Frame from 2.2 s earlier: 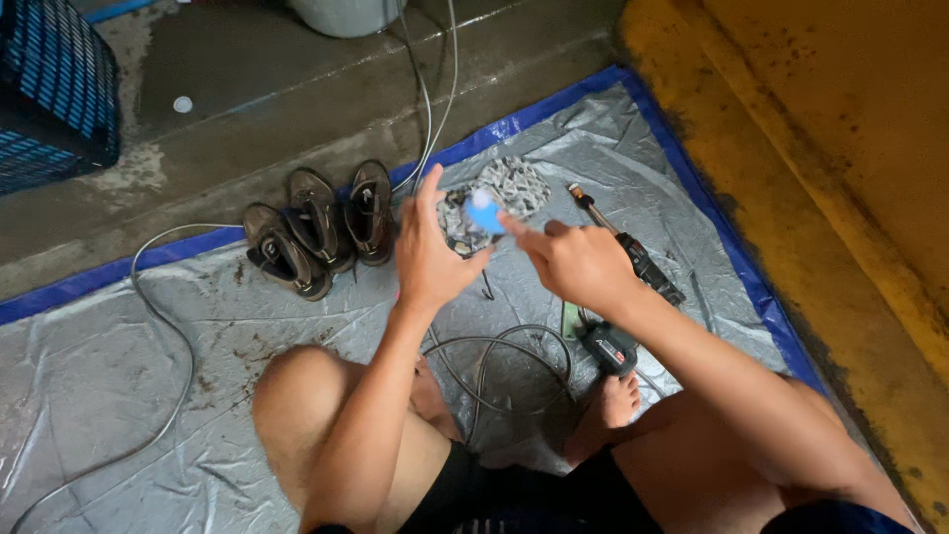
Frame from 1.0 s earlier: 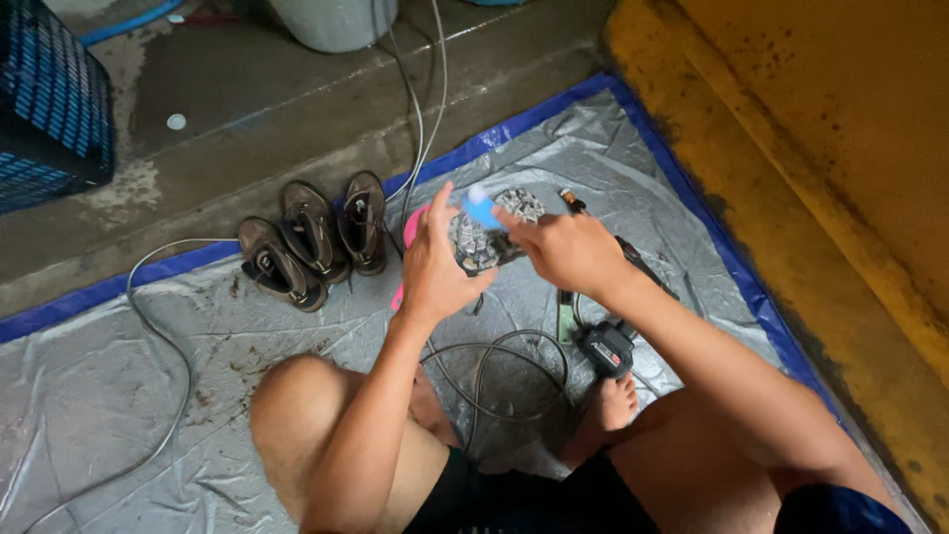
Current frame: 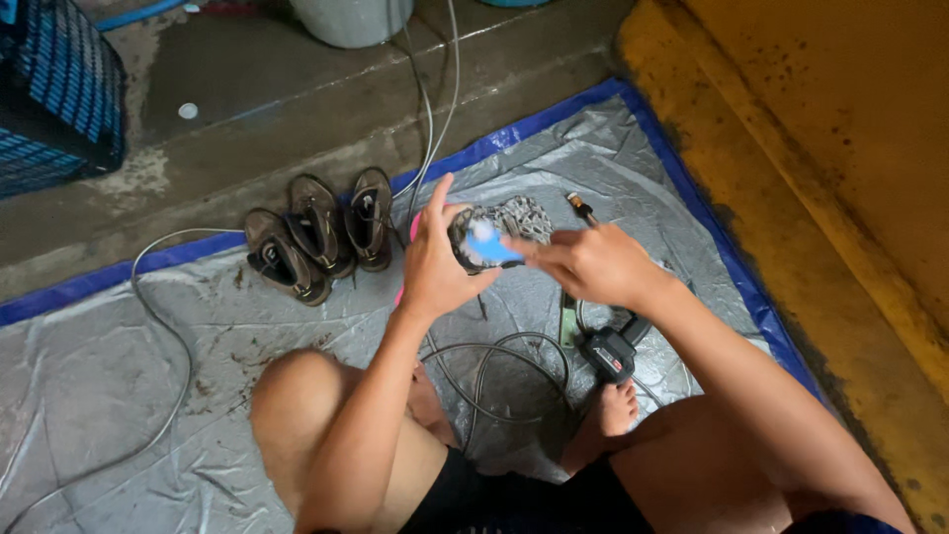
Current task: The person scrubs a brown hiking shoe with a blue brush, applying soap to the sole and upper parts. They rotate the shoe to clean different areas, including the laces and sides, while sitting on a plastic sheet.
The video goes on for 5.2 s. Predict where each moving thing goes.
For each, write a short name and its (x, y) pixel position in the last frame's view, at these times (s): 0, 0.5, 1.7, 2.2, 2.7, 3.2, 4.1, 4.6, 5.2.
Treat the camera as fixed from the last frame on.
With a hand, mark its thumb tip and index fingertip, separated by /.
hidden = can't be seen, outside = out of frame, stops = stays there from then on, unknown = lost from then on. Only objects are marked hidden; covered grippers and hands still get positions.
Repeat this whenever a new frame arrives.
brown hiking shoe: (498, 234) (494, 227) (482, 216) (496, 211) (549, 192) (535, 187) (513, 189) (507, 207) (515, 212)
blue scrub brush: (507, 251) (505, 243) (531, 214) (574, 186) (623, 180) (609, 141) (613, 196) (576, 219) (609, 187)
left hand: (497, 273)/(444, 176) (493, 264)/(439, 171) (488, 248)/(428, 167) (497, 256)/(456, 208) (534, 276)/(487, 195) (530, 271)/(485, 208) (511, 270)/(459, 212) (503, 284)/(456, 227) (514, 286)/(466, 231)
right hand: (534, 266)/(509, 253) (523, 262)/(505, 248) (544, 240)/(536, 227) (559, 202)/(577, 167) (595, 162)/(596, 172) (601, 149)/(593, 162) (555, 201)/(595, 201) (515, 237)/(564, 232) (541, 202)/(593, 197)

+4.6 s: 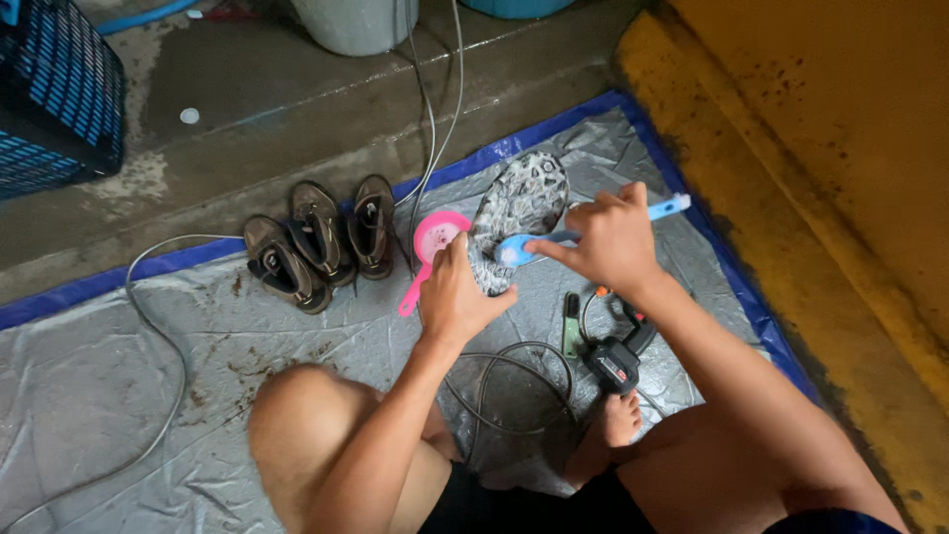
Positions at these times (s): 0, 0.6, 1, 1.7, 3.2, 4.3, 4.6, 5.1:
brown hiking shoe: (516, 217) (524, 222) (539, 236) (539, 233) (509, 254) (510, 258) (514, 268) (525, 300)
blue scrub brush: (587, 230) (620, 198) (611, 202) (614, 198) (608, 218) (617, 195) (603, 208) (617, 179)
left hand: (512, 294)/(464, 236) (522, 296)/(473, 240) (534, 301)/(488, 242) (531, 302)/(488, 240) (523, 289)/(473, 207) (526, 294)/(476, 217) (527, 301)/(482, 224) (527, 299)/(494, 229)
right hand: (526, 247)/(574, 243) (552, 212)/(604, 208) (547, 213)/(591, 208) (551, 201)/(600, 207) (546, 235)/(587, 230) (550, 218)/(599, 213) (543, 218)/(593, 216) (553, 191)/(610, 191)

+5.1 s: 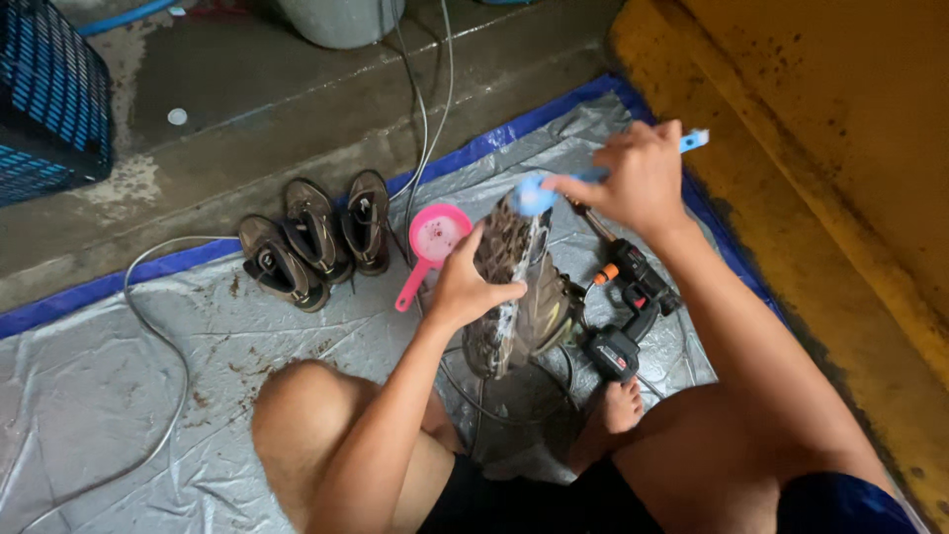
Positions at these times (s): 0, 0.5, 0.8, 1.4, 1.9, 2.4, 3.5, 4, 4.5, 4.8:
blue scrub brush: (608, 169) (607, 184) (609, 182) (609, 183) (565, 177) (546, 187) (589, 196) (604, 186) (568, 221) (577, 212)
left hand: (521, 293)/(486, 223) (520, 286)/(499, 218) (519, 285)/(494, 220) (509, 285)/(491, 220) (500, 281)/(481, 211) (533, 260)/(483, 186) (529, 270)/(496, 197) (530, 270)/(499, 193) (529, 275)/(501, 198) (529, 278)/(502, 198)
right hand: (544, 184)/(601, 182) (544, 212)/(603, 194) (547, 206)/(608, 189) (548, 203)/(608, 196) (542, 220)/(555, 208) (553, 183)/(566, 210) (531, 218)/(590, 210) (548, 202)/(602, 197) (517, 245)/(567, 230) (525, 231)/(575, 223)

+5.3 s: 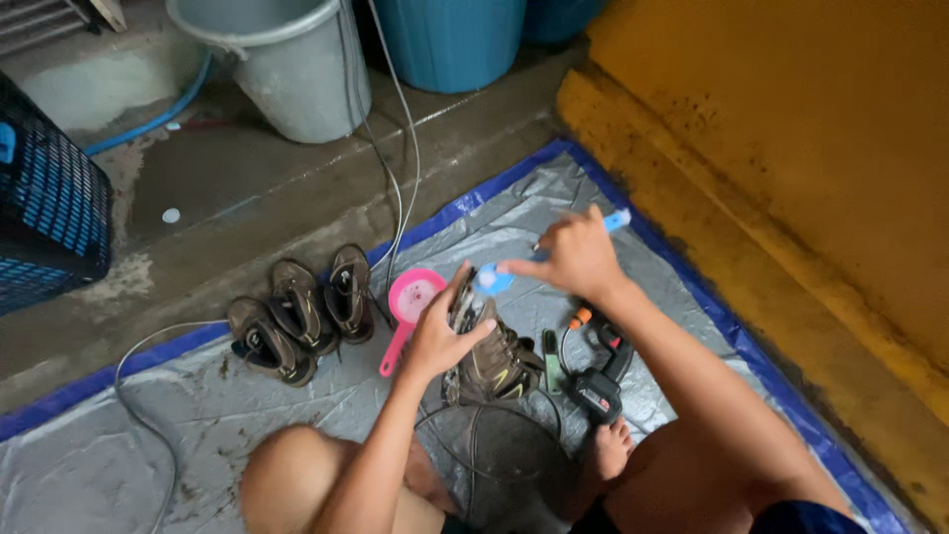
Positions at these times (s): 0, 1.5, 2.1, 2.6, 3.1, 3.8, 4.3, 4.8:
brown hiking shoe: (489, 349) (502, 341) (492, 340) (494, 334) (492, 331) (484, 317) stops
blue scrub brush: (549, 252) (561, 252) (554, 248) (534, 266) (553, 253) (511, 256) (518, 269) (539, 255)
left hand: (495, 323)/(467, 256) (515, 320)/(495, 266) (502, 317)/(484, 262) (500, 317)/(482, 259) (494, 324)/(480, 267) (497, 292)/(479, 259) (481, 291)/(474, 249) (484, 289)/(472, 255)
right hand: (503, 271)/(547, 260) (521, 267)/(564, 259) (510, 265)/(553, 256) (490, 282)/(534, 275) (519, 258)/(554, 263) (503, 269)/(496, 252) (486, 282)/(522, 279) (506, 262)/(534, 268)

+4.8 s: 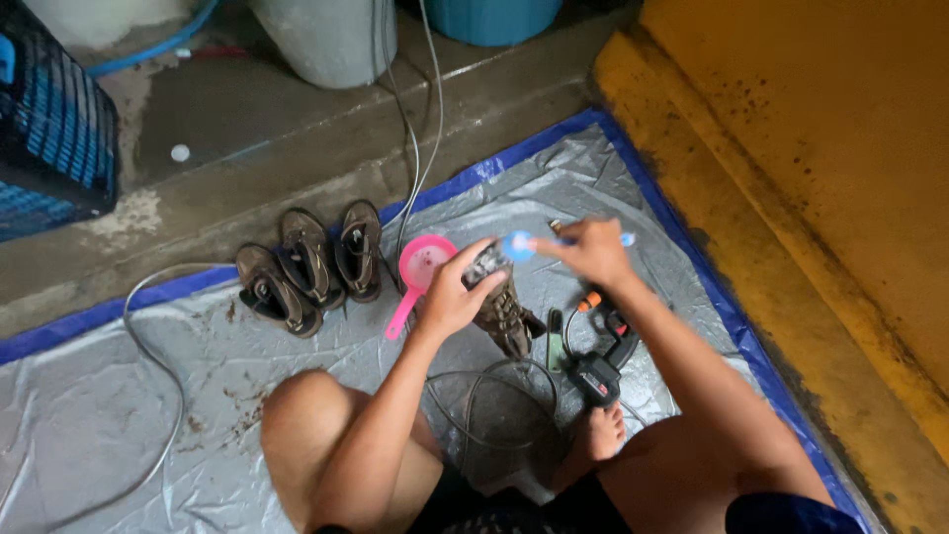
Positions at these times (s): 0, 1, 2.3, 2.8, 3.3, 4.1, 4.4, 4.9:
brown hiking shoe: (500, 301) (497, 299) (497, 307) (496, 302) (493, 296) (508, 300) (521, 301) (524, 281)
blue scrub brush: (564, 243) (568, 244) (553, 248) (540, 253) (524, 260) (550, 255) (559, 246) (549, 229)
left hand: (504, 275)/(495, 238) (502, 273)/(496, 237) (507, 283)/(499, 249) (497, 277)/(492, 242) (493, 269)/(488, 234) (488, 272)/(486, 234) (503, 298)/(502, 253) (505, 282)/(497, 249)
right hand: (529, 247)/(557, 255) (535, 244)/(562, 253) (515, 252)/(557, 259) (523, 247)/(547, 271) (510, 256)/(532, 279) (524, 285)/(530, 270) (519, 288)/(522, 256) (541, 252)/(538, 226)

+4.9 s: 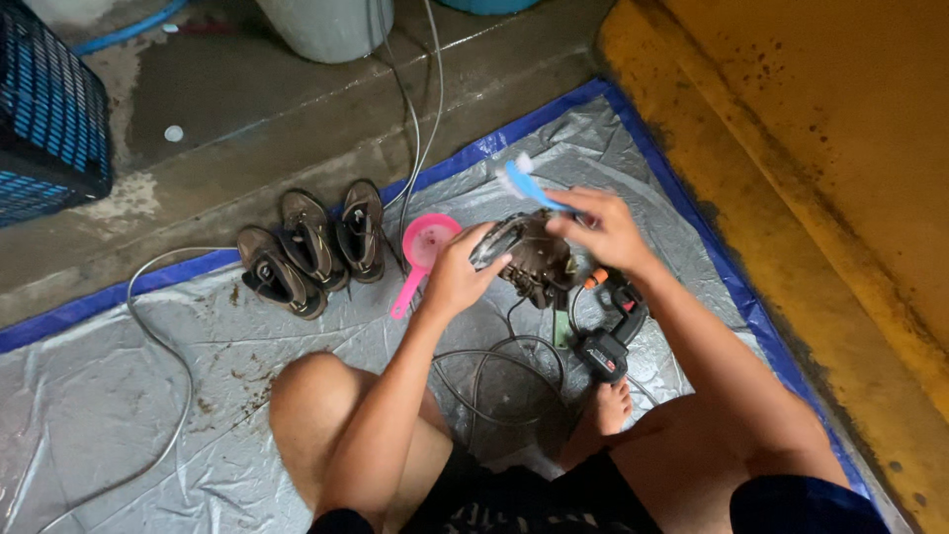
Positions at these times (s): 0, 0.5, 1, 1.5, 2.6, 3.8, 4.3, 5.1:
brown hiking shoe: (529, 257) (532, 269) (521, 263) (521, 258) (522, 273) (510, 252) (529, 246) (538, 245)
blue scrub brush: (555, 202) (562, 225) (570, 224) (575, 217) (541, 239) (566, 210) (586, 201) (599, 204)
left hand: (511, 258)/(501, 224) (510, 261)/(502, 231) (501, 258)/(493, 226) (498, 251)/(487, 224) (499, 260)/(489, 231) (477, 252)/(462, 224) (500, 282)/(488, 224) (507, 273)/(500, 228)
right hand: (547, 227)/(543, 199) (512, 236)/(557, 235) (529, 228)/(571, 235) (538, 220)/(569, 224) (523, 239)/(558, 253) (556, 204)/(566, 233) (536, 232)/(553, 228) (542, 203)/(599, 215)

